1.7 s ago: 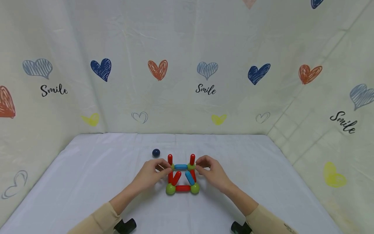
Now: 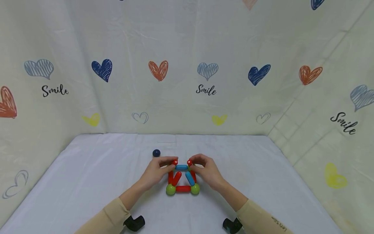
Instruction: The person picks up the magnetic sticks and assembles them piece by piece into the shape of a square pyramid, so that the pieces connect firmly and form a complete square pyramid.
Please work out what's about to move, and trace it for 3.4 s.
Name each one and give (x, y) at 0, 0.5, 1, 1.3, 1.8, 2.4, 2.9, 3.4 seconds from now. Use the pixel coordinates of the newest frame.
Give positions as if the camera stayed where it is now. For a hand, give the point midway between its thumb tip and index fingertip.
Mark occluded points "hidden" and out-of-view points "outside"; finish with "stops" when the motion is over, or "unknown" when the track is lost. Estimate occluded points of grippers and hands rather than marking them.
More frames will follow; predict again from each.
dark blue magnetic ball: (157, 153) (157, 153) (157, 153) (157, 153) (157, 153) (156, 153) (160, 157) (168, 161)
left hand: (181, 163) (183, 166) (183, 167) (174, 161) (163, 152) (163, 153) (167, 158) (176, 162)
right hand: (194, 164) (193, 166) (193, 166) (199, 164) (200, 170) stops

